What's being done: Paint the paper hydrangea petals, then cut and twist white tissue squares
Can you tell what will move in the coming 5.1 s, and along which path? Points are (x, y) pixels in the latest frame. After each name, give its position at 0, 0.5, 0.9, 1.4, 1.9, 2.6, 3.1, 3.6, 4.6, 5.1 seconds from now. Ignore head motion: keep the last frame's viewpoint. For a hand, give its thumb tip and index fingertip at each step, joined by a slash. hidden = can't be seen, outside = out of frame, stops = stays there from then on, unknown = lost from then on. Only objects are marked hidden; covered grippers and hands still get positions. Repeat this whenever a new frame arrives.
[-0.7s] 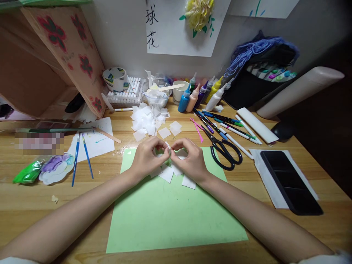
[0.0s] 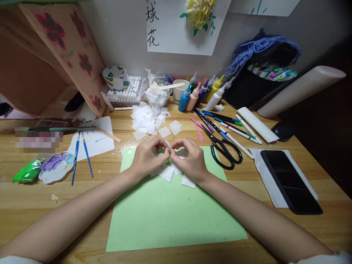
white tissue square: (169, 147) (169, 147) (169, 148) (167, 144) (164, 141) (170, 146) (169, 146) (163, 142) (168, 145) (169, 145)
left hand: (167, 150)/(167, 149) (166, 149)/(167, 149) (167, 149)/(167, 150) (163, 147)/(163, 146) (160, 143)/(160, 143) (167, 146)/(167, 146) (168, 148)/(168, 148) (159, 139)/(158, 142) (166, 145)/(165, 146) (167, 146)/(167, 145)
right hand: (174, 149)/(173, 148) (174, 148)/(175, 146) (172, 148)/(172, 149) (178, 138)/(180, 140) (182, 136)/(184, 128) (173, 144)/(172, 145) (173, 145)/(171, 147) (181, 137)/(181, 138) (170, 144)/(168, 144) (171, 144)/(168, 143)

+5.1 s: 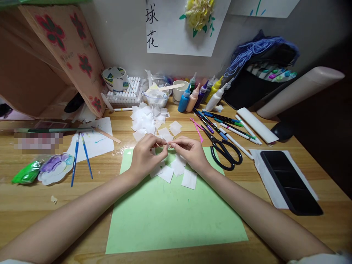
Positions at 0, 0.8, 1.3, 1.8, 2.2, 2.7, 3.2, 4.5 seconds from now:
left hand: (167, 147)/(167, 146) (165, 148)/(165, 148) (165, 147)/(164, 149) (165, 148)/(165, 148) (165, 147)/(165, 149) (166, 148)/(165, 149) (169, 149)/(171, 148) (147, 162)/(165, 151)
right hand: (171, 145)/(168, 144) (169, 147)/(168, 146) (169, 148)/(168, 146) (169, 148)/(169, 147) (170, 148)/(169, 147) (170, 148)/(170, 148) (171, 147)/(170, 148) (161, 164)/(159, 161)

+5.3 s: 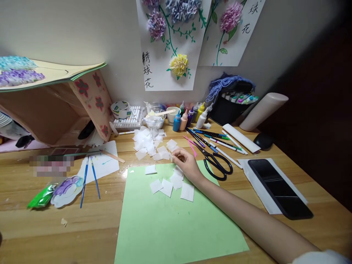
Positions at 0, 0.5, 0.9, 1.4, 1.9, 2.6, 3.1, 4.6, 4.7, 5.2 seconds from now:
right hand: (172, 156)/(173, 158) (171, 159)/(173, 162) (170, 160)/(170, 163) (170, 160)/(169, 167) (170, 161)/(171, 161) stops

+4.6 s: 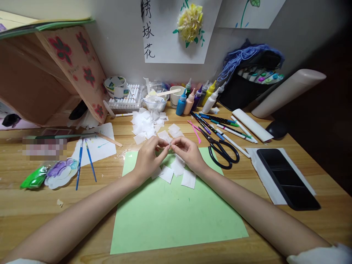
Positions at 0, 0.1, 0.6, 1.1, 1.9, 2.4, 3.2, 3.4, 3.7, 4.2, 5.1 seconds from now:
left hand: (169, 147)/(168, 148) (168, 148)/(168, 148) (168, 148)/(168, 149) (168, 148)/(167, 149) (168, 146)/(167, 150) (169, 147)/(166, 148) (167, 147)/(165, 149) (167, 148)/(165, 149) (169, 150)/(168, 150) (167, 150)/(166, 151) (159, 146)/(159, 148)
right hand: (171, 146)/(172, 146) (171, 146)/(171, 146) (171, 146)/(171, 147) (171, 146)/(171, 147) (170, 148)/(167, 143) (170, 147)/(168, 144) (169, 150)/(167, 144) (168, 150)/(168, 145) (171, 148)/(171, 141) (172, 148)/(173, 141) (178, 140)/(182, 138)

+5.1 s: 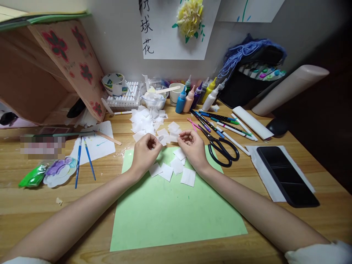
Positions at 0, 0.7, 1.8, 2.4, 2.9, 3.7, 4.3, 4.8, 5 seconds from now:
white tissue square: (164, 142) (167, 142) (168, 145) (169, 146) (169, 146) (164, 141) (156, 139) stops
left hand: (158, 145)/(158, 146) (166, 143)/(166, 144) (166, 146)/(165, 146) (167, 146)/(165, 147) (167, 146)/(165, 147) (161, 142)/(160, 147) (153, 137)/(155, 137) (151, 139)/(149, 129) (155, 140)/(155, 132)
right hand: (177, 138)/(181, 136) (171, 144)/(165, 141) (170, 144)/(167, 144) (171, 144)/(170, 146) (170, 145)/(170, 146) (176, 140)/(177, 140) (180, 136)/(180, 134) (185, 155)/(184, 155) (185, 154)/(184, 156)

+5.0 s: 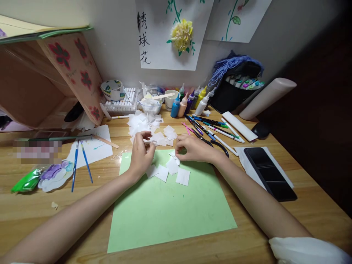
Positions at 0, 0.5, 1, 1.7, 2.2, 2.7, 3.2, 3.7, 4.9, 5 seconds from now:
layered white tissue square: (174, 155) (168, 148) (166, 149) (165, 150) stops
left hand: (152, 143)/(152, 135) (167, 153)/(165, 153) (163, 149)/(163, 152) (163, 149)/(163, 151) (162, 150)/(162, 153) (160, 149)/(160, 152) (161, 150)/(159, 153) (160, 150)/(159, 152) (164, 150)/(160, 155) (164, 150)/(160, 155)
right hand: (180, 155)/(179, 158) (168, 145)/(170, 148) (166, 146)/(169, 148) (168, 148)/(168, 146) (167, 150)/(166, 150) (171, 143)/(171, 144) (170, 146)/(170, 147) stops

